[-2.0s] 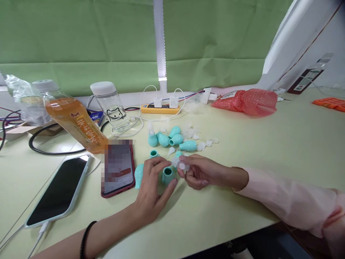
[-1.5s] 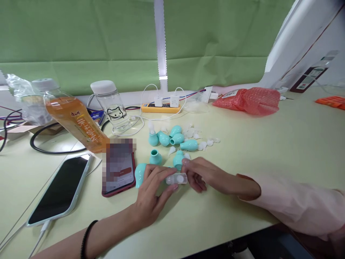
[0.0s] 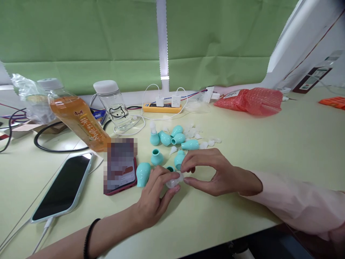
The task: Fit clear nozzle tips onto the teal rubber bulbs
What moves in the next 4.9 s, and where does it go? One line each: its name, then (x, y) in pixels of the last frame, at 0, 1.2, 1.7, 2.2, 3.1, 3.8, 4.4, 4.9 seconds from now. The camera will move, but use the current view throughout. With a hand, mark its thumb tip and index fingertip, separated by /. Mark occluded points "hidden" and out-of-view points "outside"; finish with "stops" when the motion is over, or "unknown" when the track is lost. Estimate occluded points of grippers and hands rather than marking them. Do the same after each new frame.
clear plastic nozzle tube: (174, 181) (176, 179) (177, 182) (184, 181) (189, 181) stops
teal rubber bulb: (155, 139) (155, 139) (155, 139) (155, 139) (155, 139) (155, 139) (198, 148) (213, 217)
clear plastic nozzle tube: (154, 129) (154, 129) (154, 129) (154, 129) (154, 129) (154, 129) (187, 126) (180, 210)
translucent pointed nozzle tip: (153, 123) (153, 123) (153, 123) (153, 123) (153, 123) (153, 123) (184, 115) (168, 214)
left hand: (174, 186)/(180, 177) (174, 185)/(181, 181) (175, 186)/(177, 183) (177, 186)/(180, 186) (179, 191)/(189, 188) (183, 199)/(190, 193) (175, 207)/(176, 203) (189, 211)/(173, 226)
right hand: (187, 181)/(182, 177) (188, 176)/(187, 180) (188, 182)/(190, 186) (190, 162)/(191, 165) (191, 135)/(189, 130) (156, 150)/(148, 135) (193, 144)/(186, 144) (205, 222)/(203, 241)

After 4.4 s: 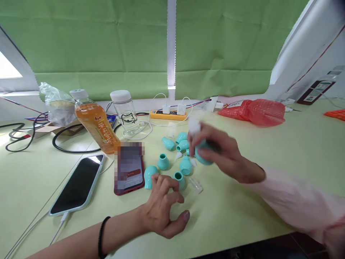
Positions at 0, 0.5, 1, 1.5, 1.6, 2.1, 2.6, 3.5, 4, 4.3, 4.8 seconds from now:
teal rubber bulb: (205, 153) (219, 217) (217, 205) (202, 173) (202, 181) (192, 201) (186, 207) (179, 229) (179, 222) (179, 219) (178, 213)
clear plastic nozzle tube: (195, 133) (188, 209) (192, 192) (190, 164) (187, 160) (186, 172) (183, 176) (187, 190) (180, 184) (180, 182) (178, 180)
translucent pointed nozzle tip: (193, 124) (177, 211) hidden hidden hidden (174, 157) stops
left hand: (182, 207)/(183, 203) (197, 208)/(181, 223) (185, 150)/(176, 149) (182, 151)/(189, 149) (186, 162)/(196, 161) (191, 175)/(199, 170) (186, 179)/(193, 176) (189, 189)/(193, 208) (183, 184)/(187, 203) (183, 185)/(188, 196) (182, 185)/(187, 186)
right hand: (200, 149)/(195, 148) (211, 221)/(209, 237) (208, 209)/(200, 216) (192, 181)/(197, 166) (193, 178)/(200, 167) (197, 176)/(195, 176) (196, 180)/(191, 182) (198, 198)/(195, 194) (196, 191)/(190, 193) (191, 188)/(191, 191) (189, 184)/(187, 186)

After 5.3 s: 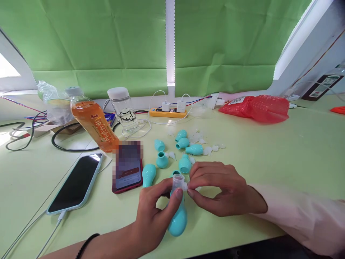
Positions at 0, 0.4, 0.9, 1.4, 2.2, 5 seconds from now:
teal rubber bulb: (177, 218) (181, 195) (194, 188) (204, 195) (212, 164) (217, 129)
clear plastic nozzle tube: (178, 183) (174, 179) (175, 184) (178, 204) (176, 183) hidden
left hand: (180, 190)/(185, 187) (175, 189)/(180, 179) (178, 190)/(178, 182) (190, 206)/(187, 197) (189, 190)/(183, 187) unknown
right hand: (190, 190)/(189, 195) (199, 154)/(202, 158) (191, 148)/(189, 148) (192, 207)/(189, 193) (223, 185)/(204, 177) (214, 131)/(214, 127)

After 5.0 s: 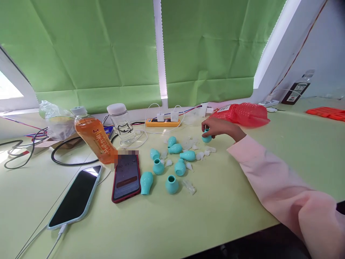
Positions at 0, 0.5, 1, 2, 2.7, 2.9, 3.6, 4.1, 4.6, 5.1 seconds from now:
clear plastic nozzle tube: (189, 187) (189, 187) (189, 187) (209, 201) (199, 185) (202, 188) (201, 188) stops
right hand: (205, 137)/(204, 134) (194, 147)/(190, 141) (190, 158)/(181, 151) (194, 167)/(190, 168) (189, 172)/(186, 170) (189, 171)/(188, 170) (205, 184)/(202, 183) stops

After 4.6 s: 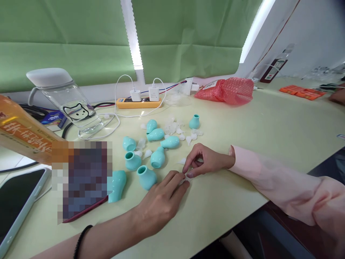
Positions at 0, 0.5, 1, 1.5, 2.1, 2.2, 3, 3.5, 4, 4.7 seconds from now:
teal rubber bulb: (147, 178) (147, 178) (147, 178) (147, 178) (147, 178) (147, 178) (147, 184) (186, 144) (194, 166) (191, 170)
clear plastic nozzle tube: (184, 179) (185, 178) (184, 179) (184, 180) (184, 181) (184, 181) hidden hidden (172, 166) (174, 164)
right hand: (189, 178)/(184, 175) (189, 176)/(185, 175) (189, 180)/(183, 176) (190, 180)/(186, 179) (189, 179)/(197, 183) (189, 181)/(201, 184) (149, 202)/(136, 173) (185, 144)/(189, 142) (179, 180)/(184, 170) (178, 178)/(181, 168)

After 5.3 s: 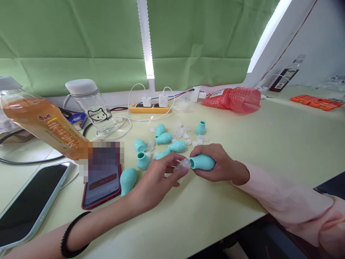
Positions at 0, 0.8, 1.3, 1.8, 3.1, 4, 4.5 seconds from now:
teal rubber bulb: (203, 163) (196, 178) (195, 177) (196, 174) (174, 175) (172, 178) (174, 174)
clear plastic nozzle tube: (184, 165) (183, 177) (184, 179) hidden (184, 169) (181, 172) (183, 165)
translucent pointed nozzle tip: hidden hidden hidden hidden (193, 157) (190, 167) (189, 158)
left hand: (189, 169)/(191, 166) (181, 182)/(175, 189) (177, 186)/(177, 186) (183, 185)/(191, 174) (189, 171)/(187, 179) (184, 175)/(182, 180) (187, 173)/(186, 164)
right hand: (194, 169)/(193, 164) (191, 176)/(186, 173) (190, 184)/(184, 181) (186, 188)/(189, 182) (194, 154)/(190, 154) (192, 168)/(189, 166) (193, 152)/(190, 150)

